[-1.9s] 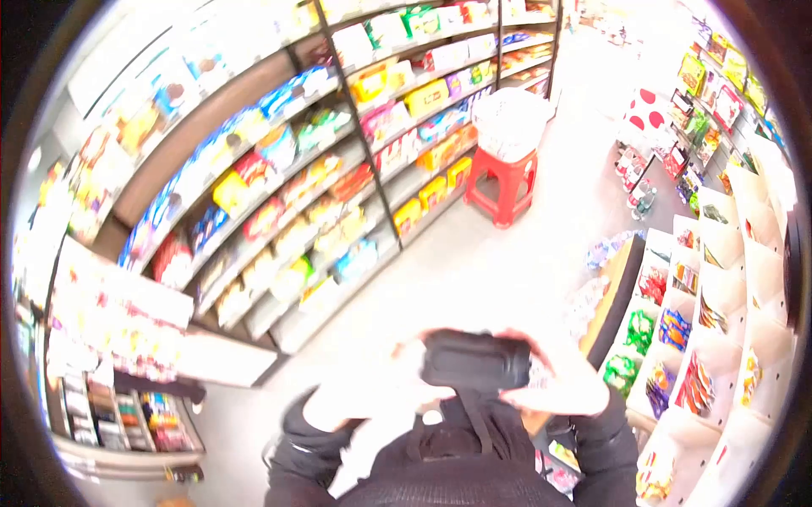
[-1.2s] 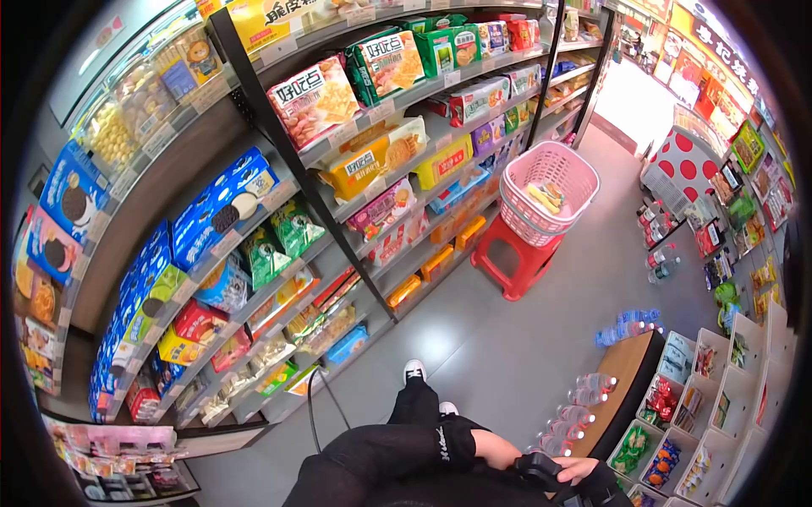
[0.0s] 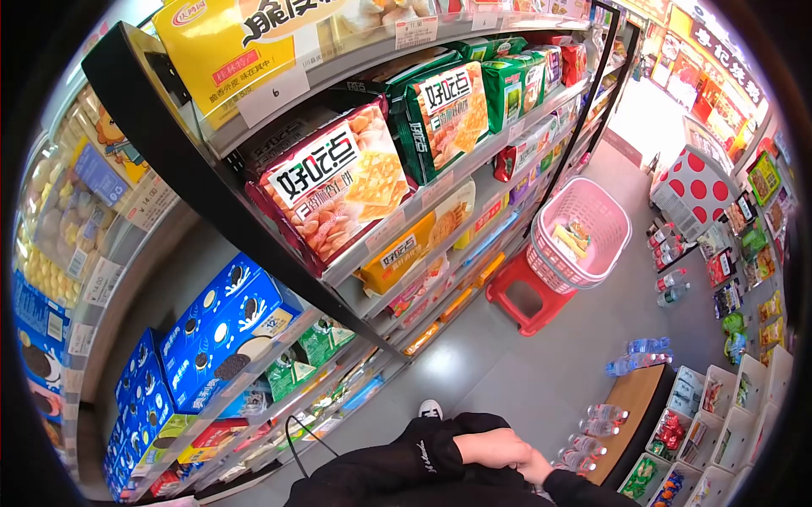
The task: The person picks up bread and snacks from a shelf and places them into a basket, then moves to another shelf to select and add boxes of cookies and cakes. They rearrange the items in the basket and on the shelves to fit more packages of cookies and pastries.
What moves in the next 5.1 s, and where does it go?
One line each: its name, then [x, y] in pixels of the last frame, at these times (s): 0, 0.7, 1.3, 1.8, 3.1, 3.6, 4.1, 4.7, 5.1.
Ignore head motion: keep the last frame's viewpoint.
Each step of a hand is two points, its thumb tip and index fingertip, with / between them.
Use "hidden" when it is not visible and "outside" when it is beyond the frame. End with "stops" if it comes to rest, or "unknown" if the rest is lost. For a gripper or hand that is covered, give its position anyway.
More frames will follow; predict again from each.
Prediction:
yellow and white bread packet: [570, 242] [570, 242] [567, 246] [570, 242] [635, 196] [618, 162] [583, 144] [582, 139] [581, 135]
left hand: [515, 465]/[519, 464] [530, 412]/[526, 405] [572, 279]/[566, 278] [574, 247]/[567, 244] [642, 186]/[637, 189] [618, 153]/[617, 157] [583, 141]/[577, 140] [579, 141]/[570, 139] [626, 166]/[622, 169]
right hand: [505, 471]/[503, 456] [547, 435]/[536, 435] [584, 245]/[585, 234] [594, 228]/[592, 230] [664, 187]/[655, 190] [637, 156]/[632, 158] [591, 135]/[585, 132] [593, 134]/[587, 126] [633, 161]/[626, 160]

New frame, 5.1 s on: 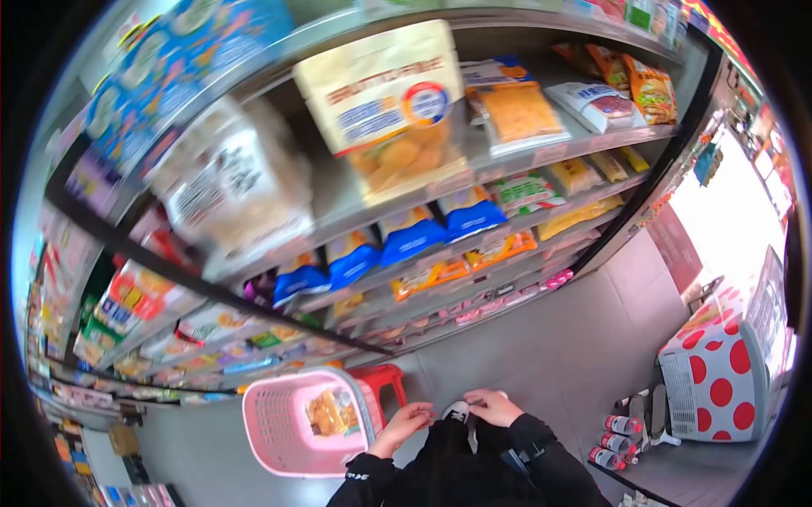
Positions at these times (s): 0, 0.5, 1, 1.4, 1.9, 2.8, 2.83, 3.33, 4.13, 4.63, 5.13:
orange-yellow bread packet: [324, 413] [324, 413] [324, 413] [319, 413] [298, 417] [423, 380] [428, 371] [404, 313] [412, 305] stops
teal and clear pastry packet: [346, 412] [346, 412] [346, 412] [346, 412] [346, 412] hidden hidden hidden hidden [338, 405] [292, 426]
left hand: [428, 414]/[432, 407] [390, 467]/[394, 457] [311, 460]/[312, 448] [282, 436]/[282, 427] [277, 441]/[282, 433] [400, 376]/[406, 375] [403, 370]/[409, 368] [384, 314]/[383, 307] [341, 401]/[345, 390] [292, 443]/[296, 434] [302, 440]/[295, 421]
right hand: [471, 407]/[467, 394] [454, 468]/[449, 460] [347, 478]/[344, 469] [327, 396]/[334, 389] [298, 412]/[304, 407] [452, 393]/[447, 385] [454, 383]/[449, 374] [424, 296]/[423, 286] [391, 412]/[391, 398] [337, 406]/[342, 388] [296, 420]/[300, 416]

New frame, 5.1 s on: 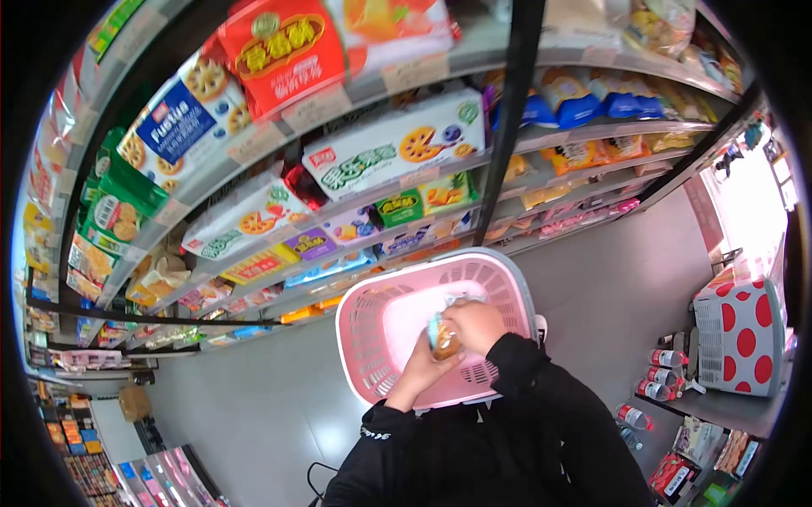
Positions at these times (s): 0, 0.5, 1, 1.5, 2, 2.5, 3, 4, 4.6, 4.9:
teal and clear pastry packet: [444, 335] [553, 284] [596, 210] [615, 239] [592, 324] [563, 247] [524, 207] hidden hidden hidden
teal and clear pastry packet: hidden hidden [465, 312] [465, 312] [465, 312] [465, 312] [465, 312] [465, 312] [456, 324] [448, 333]
left hand: [456, 353]/[435, 331] [513, 296]/[511, 290] [575, 238]/[574, 234] [566, 268]/[553, 257] [495, 358]/[529, 330] [542, 268]/[540, 260] [512, 204]/[508, 202] [465, 310]/[454, 298] [385, 366]/[386, 355] [385, 367]/[387, 358]
right hand: [450, 324]/[451, 320] [565, 304]/[547, 292] [608, 238]/[593, 231] [620, 241]/[600, 227] [597, 322]/[580, 306] [594, 255]/[573, 260] [530, 200]/[527, 202] [514, 277]/[504, 265] [459, 315]/[459, 291] [459, 328]/[462, 314]

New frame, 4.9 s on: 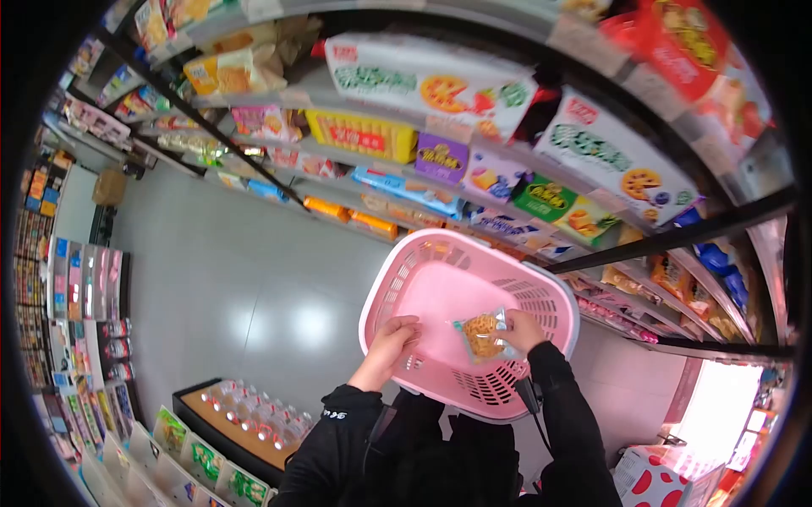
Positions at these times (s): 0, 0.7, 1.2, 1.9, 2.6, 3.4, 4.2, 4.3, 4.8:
teal and clear pastry packet: [486, 336] [615, 354] [599, 278] hidden hidden hidden hidden hidden hidden
left hand: [413, 329]/[418, 319] [604, 355]/[600, 348] [600, 286]/[597, 280] [598, 274]/[584, 257] [554, 359]/[563, 347] [428, 449]/[436, 436] [368, 445]/[383, 430] [330, 423]/[346, 408] [271, 334]/[285, 330]
right hand: [497, 337]/[507, 327] [622, 372]/[616, 358] [604, 278]/[603, 269] [597, 266]/[593, 265] [589, 405]/[589, 387] [513, 494]/[513, 474] [475, 499]/[480, 478] [449, 483]/[456, 463] [362, 435]/[372, 416]

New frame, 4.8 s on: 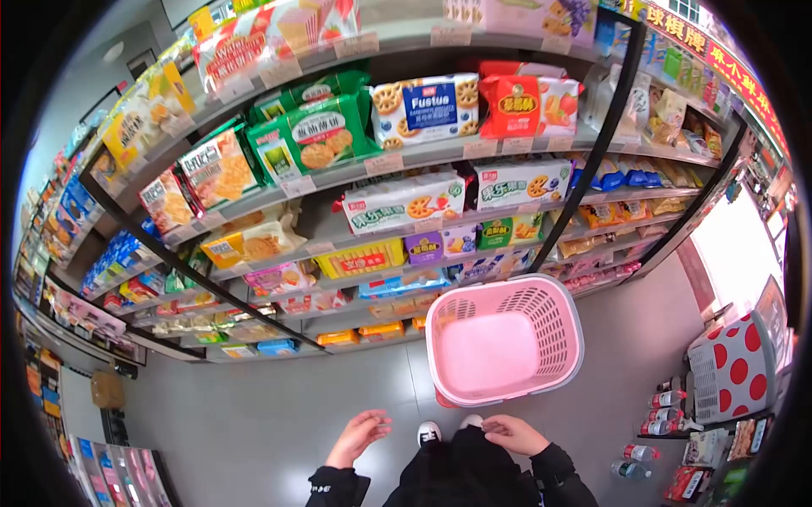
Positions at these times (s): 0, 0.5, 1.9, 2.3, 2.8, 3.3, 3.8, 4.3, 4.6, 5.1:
pink plastic shopping basket stack: [504, 340] [504, 340] [479, 350] [404, 377] [304, 383] [268, 378] [280, 378] stops
red plastic stool: [445, 399] hidden [439, 365] [370, 376] [321, 379] [265, 380] [206, 377] stops
left hand: [379, 419]/[386, 412] [411, 385]/[414, 384] [437, 367]/[444, 370] [377, 386]/[388, 387] [305, 391]/[315, 391] [274, 393]/[282, 392] [207, 410]/[216, 410] [145, 404]/[151, 399] [152, 396]/[163, 390] [110, 278]/[112, 268]
right hand: [487, 437]/[484, 424] [442, 403]/[453, 374] [445, 404]/[437, 389] [371, 434]/[363, 421] [272, 430]/[267, 415] [238, 418]/[236, 405] [239, 421]/[247, 404] [199, 415]/[200, 400] [179, 424]/[179, 411] [127, 281]/[123, 261]

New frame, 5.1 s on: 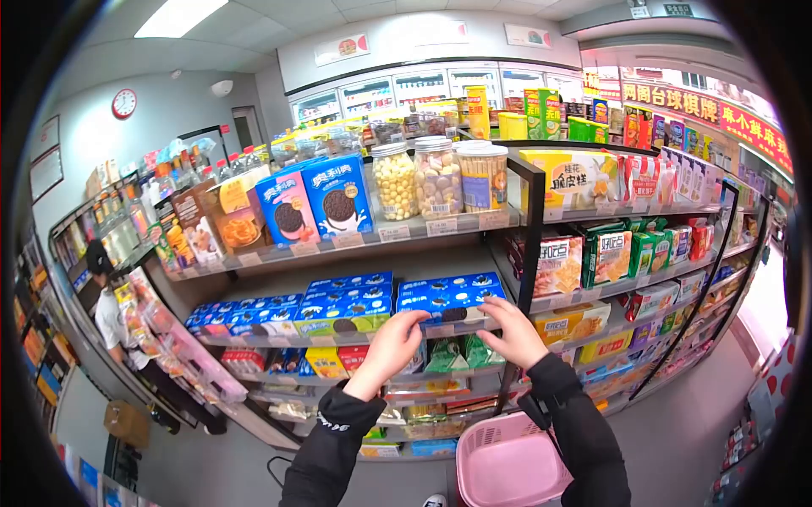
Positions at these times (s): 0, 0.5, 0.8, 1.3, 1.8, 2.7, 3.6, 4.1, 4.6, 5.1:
long blue Oreo box: [450, 305] [447, 303] [450, 312] [533, 465] [527, 450] [524, 448] [524, 448] [524, 448] [524, 448] hidden
long blue Oreo box: [448, 285] [448, 285] [448, 285] [448, 285] [448, 285] [448, 285] [430, 282] [467, 442] [514, 467] [527, 443]
left hand: [421, 328]/[426, 315] [430, 324]/[429, 291] [409, 328]/[423, 292] [511, 475]/[518, 452] [514, 459]/[515, 445] [509, 456]/[509, 444] [383, 321]/[374, 287] [432, 458]/[435, 432] [490, 476]/[494, 458] [505, 456]/[502, 437]
right hand: [482, 336]/[483, 310] [482, 314]/[478, 285] [495, 327]/[487, 293] [556, 468]/[554, 452] [542, 445]/[541, 442] [528, 455]/[519, 448] [463, 294]/[457, 267] [499, 450]/[499, 428] [532, 469]/[531, 461] [536, 440]/[536, 437]

